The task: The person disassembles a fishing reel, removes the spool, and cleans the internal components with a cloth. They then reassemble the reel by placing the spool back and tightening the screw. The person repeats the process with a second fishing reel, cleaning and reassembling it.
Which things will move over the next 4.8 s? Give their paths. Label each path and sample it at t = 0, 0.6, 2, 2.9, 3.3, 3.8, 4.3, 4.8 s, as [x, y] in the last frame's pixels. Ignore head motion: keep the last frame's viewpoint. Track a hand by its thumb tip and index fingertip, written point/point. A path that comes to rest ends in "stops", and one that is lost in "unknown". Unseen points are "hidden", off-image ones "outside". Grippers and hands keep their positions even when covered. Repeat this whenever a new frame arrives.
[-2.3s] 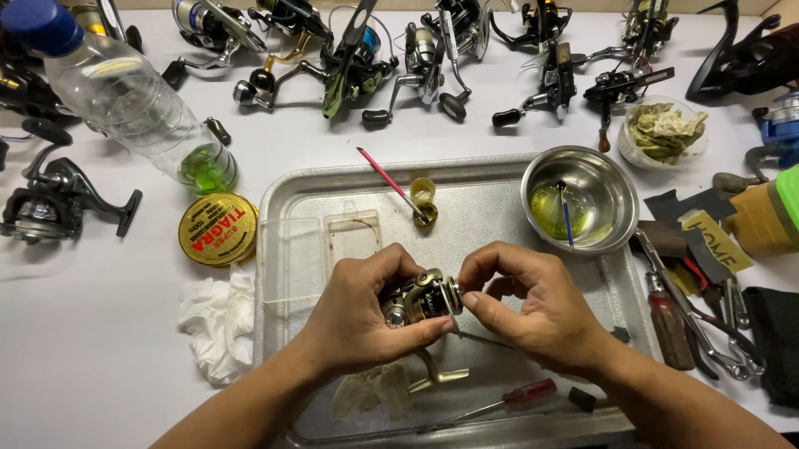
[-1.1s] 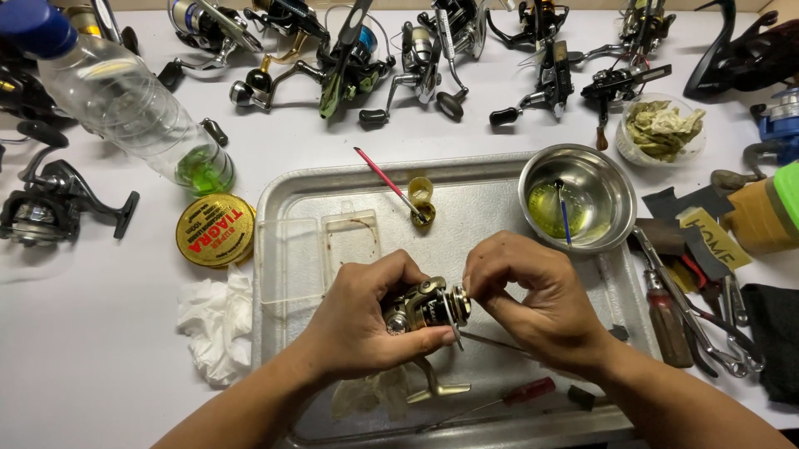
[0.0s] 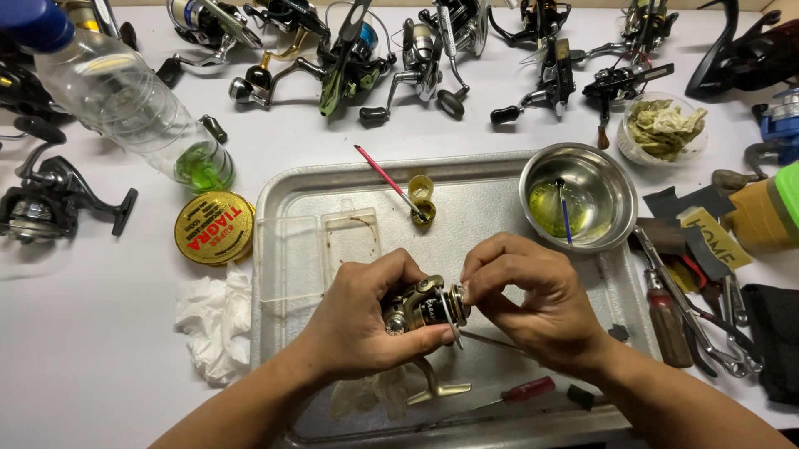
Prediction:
left hand: [454, 338]/[420, 299] [448, 321]/[411, 289] [449, 327]/[412, 295] [448, 323]/[412, 297] [449, 327]/[419, 300] [447, 331]/[421, 300] [442, 321]/[408, 297] [445, 325]/[414, 296]
right hand: [465, 293]/[468, 303] [463, 291]/[460, 286] [462, 312]/[482, 317] [462, 303]/[460, 287] [462, 304]/[463, 299] [460, 300]/[470, 310] [462, 304]/[463, 316] [461, 300]/[460, 294]

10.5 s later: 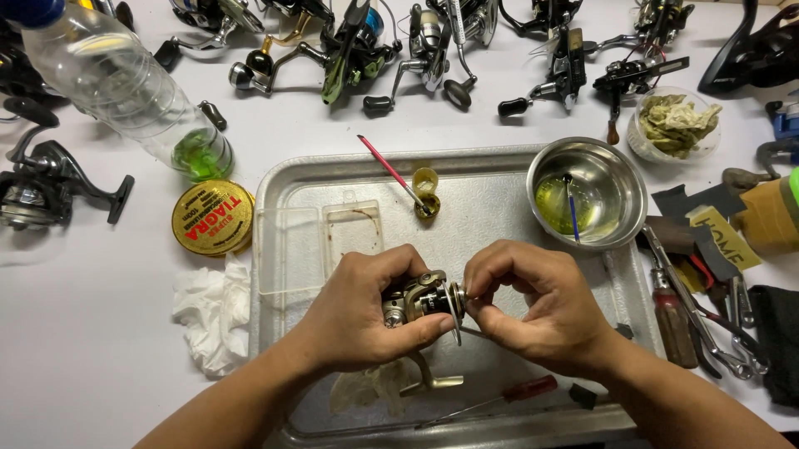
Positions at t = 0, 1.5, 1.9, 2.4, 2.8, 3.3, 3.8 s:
right hand: [470, 306]/[475, 301] [471, 301]/[468, 297] [464, 296]/[461, 289] [462, 312]/[471, 318] [464, 293]/[463, 293] [463, 304]/[468, 307] [464, 316]/[469, 309]

